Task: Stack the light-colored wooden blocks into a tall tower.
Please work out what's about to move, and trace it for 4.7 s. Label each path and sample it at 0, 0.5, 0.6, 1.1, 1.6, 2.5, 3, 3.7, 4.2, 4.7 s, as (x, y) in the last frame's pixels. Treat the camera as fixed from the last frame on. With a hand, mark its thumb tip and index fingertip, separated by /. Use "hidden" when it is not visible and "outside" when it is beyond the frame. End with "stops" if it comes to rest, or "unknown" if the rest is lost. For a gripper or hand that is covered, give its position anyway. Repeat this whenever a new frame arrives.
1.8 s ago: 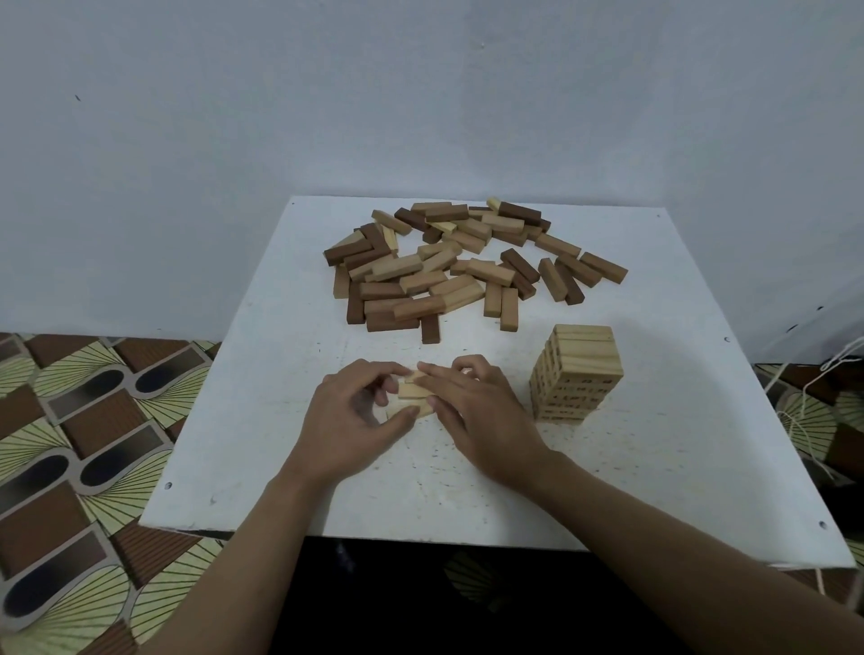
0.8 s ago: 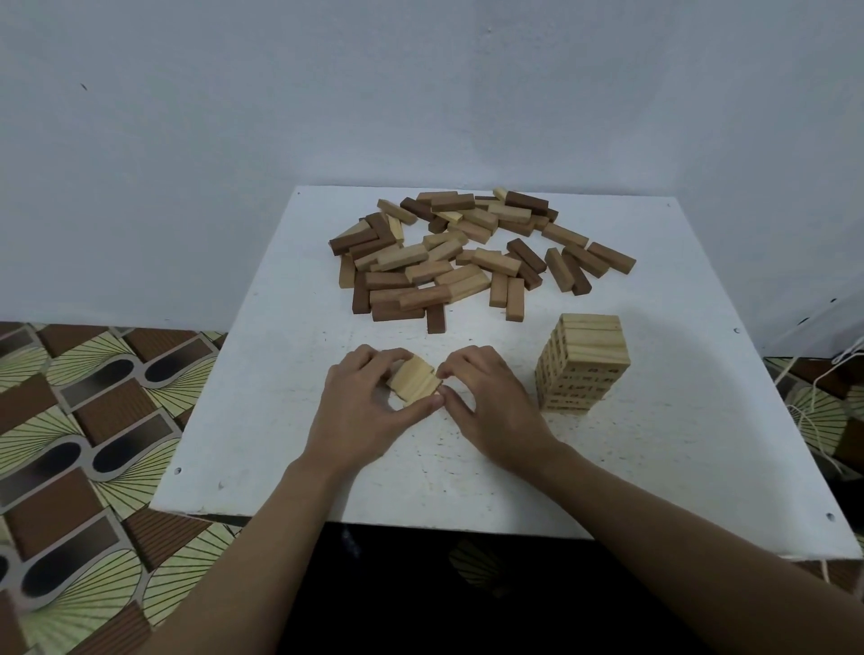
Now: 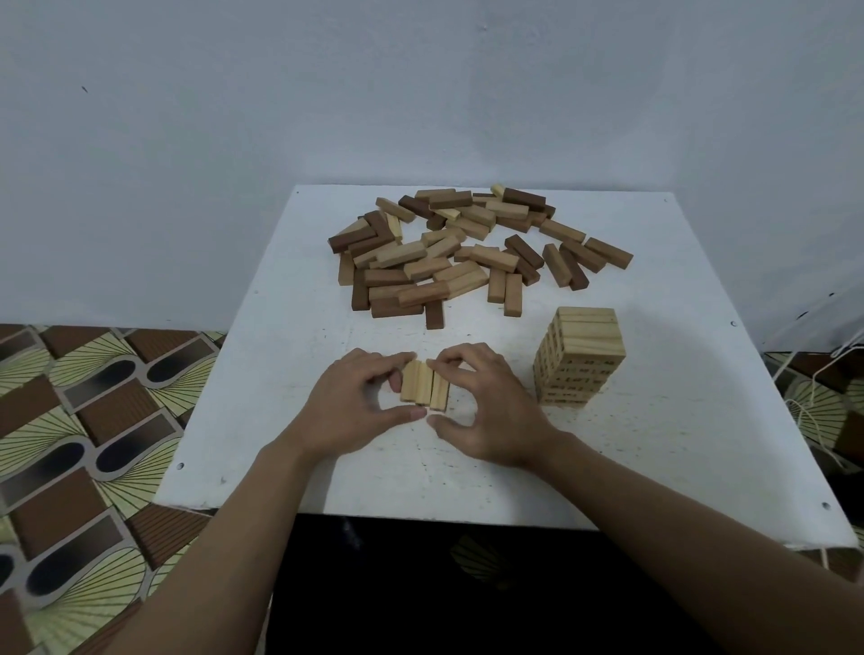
row of three light wooden blocks: (425, 385) (428, 382) (428, 384) (428, 385) (427, 384) (576, 270) (597, 312) (595, 321) stops
left hand: (426, 411)/(418, 357) (432, 405)/(421, 363) (431, 405)/(421, 364) (431, 408)/(424, 362) (437, 408)/(427, 366) (604, 296)/(580, 247) (631, 347)/(597, 286) (618, 354)/(593, 293) (598, 369)/(583, 286) (593, 361)/(585, 304)
right hand: (431, 413)/(430, 359) (433, 406)/(435, 349) (433, 404)/(437, 347) (429, 406)/(429, 352) (426, 400)/(425, 361) (579, 303)/(562, 242) (599, 344)/(583, 278) (598, 355)/(584, 290) (620, 360)/(604, 280) (615, 355)/(601, 298)

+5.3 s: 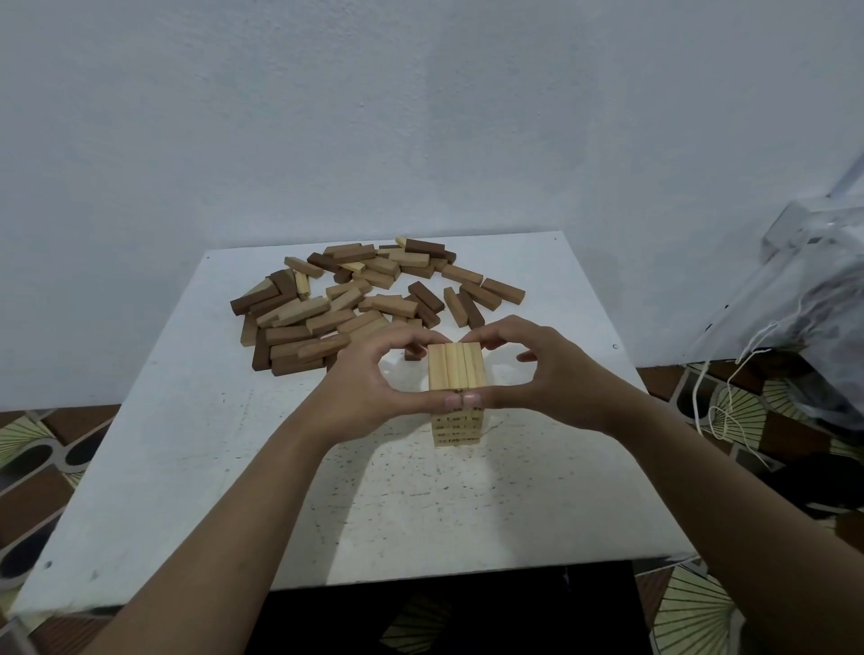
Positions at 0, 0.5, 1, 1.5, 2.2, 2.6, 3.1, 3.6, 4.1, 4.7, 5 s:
left hand: (456, 401)/(449, 342) (455, 413)/(448, 339) (443, 407)/(446, 352) (445, 407)/(443, 339) (448, 401)/(448, 345) (449, 405)/(446, 339) (440, 446)/(430, 380) (451, 435)/(439, 382) (447, 424)/(437, 378) (448, 425)/(440, 377) (449, 450)/(436, 385)
right hand: (467, 396)/(460, 344) (469, 403)/(463, 335) (471, 399)/(467, 347) (473, 400)/(467, 340) (473, 397)/(468, 344) (473, 398)/(468, 338) (478, 437)/(482, 377) (472, 429)/(476, 379) (472, 424)/(476, 371) (473, 423)/(474, 379) (474, 438)/(474, 383)

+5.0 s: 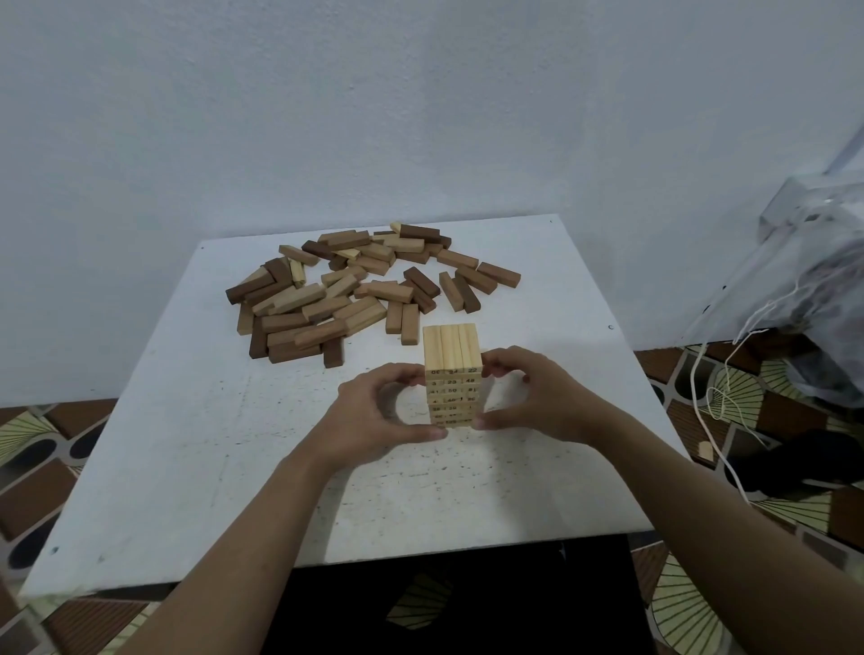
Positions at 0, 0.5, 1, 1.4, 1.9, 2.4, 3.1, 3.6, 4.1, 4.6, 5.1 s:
light wooden block: (297, 270) (297, 270) (297, 270) (297, 270) (297, 270) (300, 273) (305, 276) (308, 254) (283, 360) (271, 386) (268, 395)
light wooden block: (347, 253) (347, 253) (347, 253) (347, 253) (347, 253) (347, 253) (342, 250) (338, 255) (327, 349) (308, 408) (310, 408)
left hand: (446, 431)/(432, 369) (446, 420)/(435, 374) (445, 422)/(435, 374) (388, 390)/(406, 362) (350, 324)/(357, 322) (294, 257)/(303, 257) (314, 280)/(308, 269) (302, 251)/(303, 247) (280, 364)/(276, 349) (265, 383)/(267, 383) (244, 329)/(256, 299)
right hand: (470, 419)/(470, 365) (463, 416)/(461, 368) (463, 418)/(462, 368) (499, 379)/(480, 356) (467, 304)/(463, 304) (399, 258)/(395, 264) (343, 250)/(349, 248) (349, 258)/(340, 254) (336, 347)/(327, 342) (315, 395)/(300, 394) (267, 348)/(266, 339)

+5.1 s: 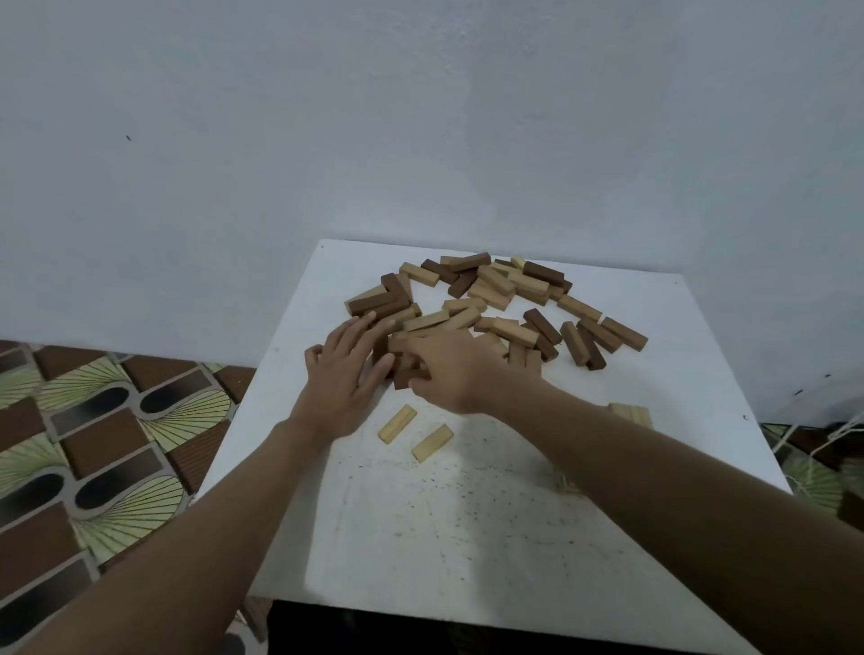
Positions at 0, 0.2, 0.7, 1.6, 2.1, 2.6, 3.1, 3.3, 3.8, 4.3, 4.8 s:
light wooden block: hidden hidden (546, 413) (534, 374) (549, 357) (547, 373) (499, 381) (495, 427) (496, 437) (554, 397) (591, 427)
left hand: (385, 352)/(393, 320) (386, 358)/(390, 335) (445, 357)/(450, 368) (553, 378)/(538, 384) (576, 361)/(568, 341) (585, 384)/(586, 351) (533, 408)/(520, 375) (524, 455)/(515, 428) (512, 471)/(506, 410) (572, 432)/(573, 370) (615, 468)/(618, 392)
right hand: (407, 377)/(404, 366) (415, 363)/(421, 366) (497, 308)/(498, 311) (619, 357)/(612, 368) (624, 354)/(609, 354) (650, 366)/(632, 374) (652, 376)/(635, 380) (627, 403)/(617, 408) (620, 414)/(609, 424) (663, 398)/(633, 397) (649, 466)/(635, 403)

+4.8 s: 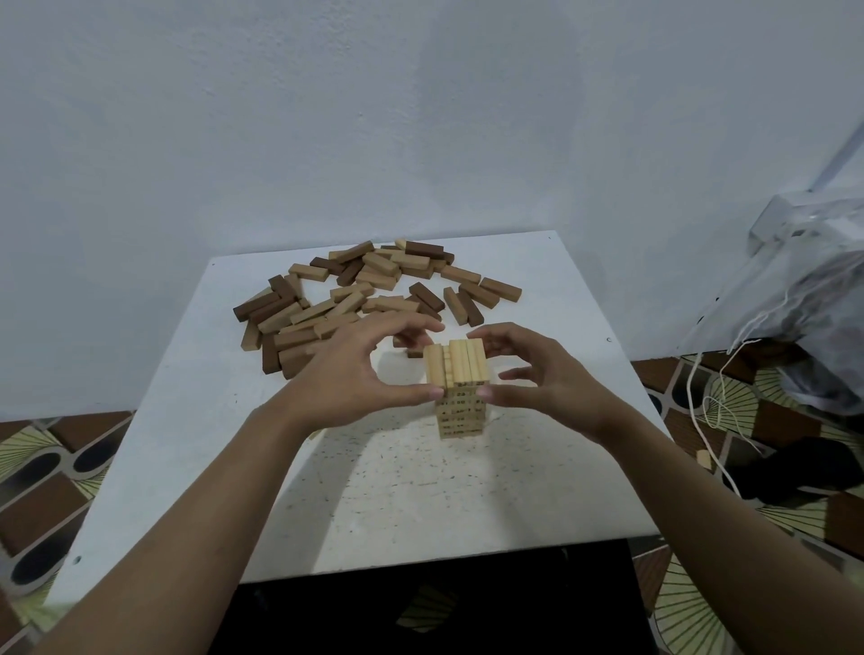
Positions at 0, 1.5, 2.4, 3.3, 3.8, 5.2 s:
row of three light wooden blocks: (467, 362) (467, 362) (467, 362) (467, 353) (506, 323) (518, 314)
light wooden block tower: (460, 402) (460, 402) (460, 402) (468, 387) (502, 357) (511, 353)
light wooden block: (435, 366) (441, 363) (440, 363) (448, 354) (487, 326) (501, 316)
left hand: (442, 393)/(442, 327) (456, 396)/(457, 331) (443, 449)/(432, 366) (454, 427)/(449, 362) (488, 397)/(488, 342) (482, 338)/(494, 316)
right hand: (475, 385)/(468, 337) (462, 392)/(459, 342) (477, 436)/(475, 384) (478, 424)/(481, 385) (508, 394)/(509, 356) (565, 317)/(527, 297)

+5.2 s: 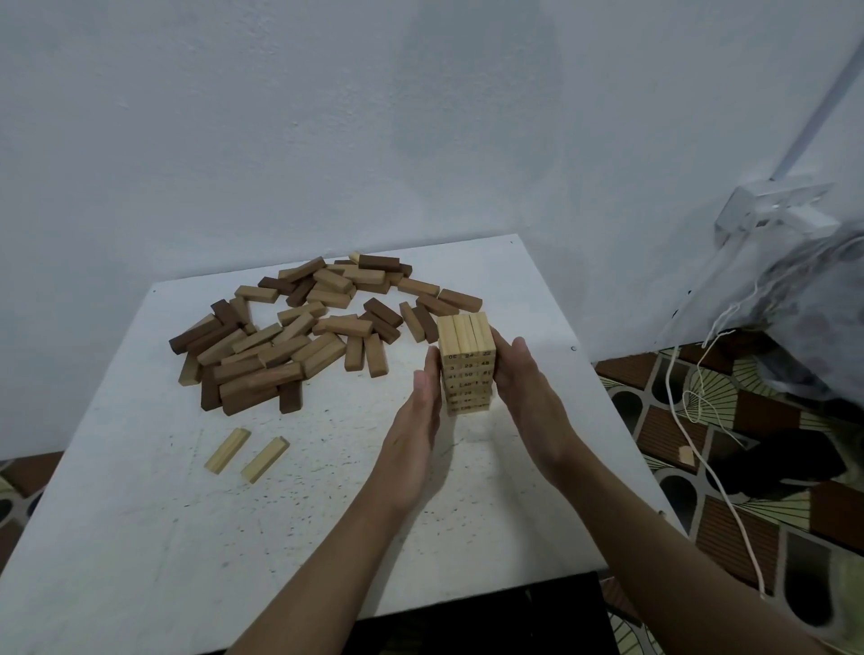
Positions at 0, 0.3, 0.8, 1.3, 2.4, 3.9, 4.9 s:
light wooden block: (355, 257) (355, 257) (355, 257) (355, 257) (355, 257) (353, 258) (277, 350)
left hand: (423, 365)/(440, 337) (432, 367)/(451, 336) (422, 350)/(440, 312) unknown
right hand: (513, 335)/(475, 314) (510, 337)/(467, 320) (511, 327)/(477, 305) (509, 329)/(485, 303) (389, 279)/(375, 287) (359, 261)/(364, 275) (293, 352)/(267, 343)

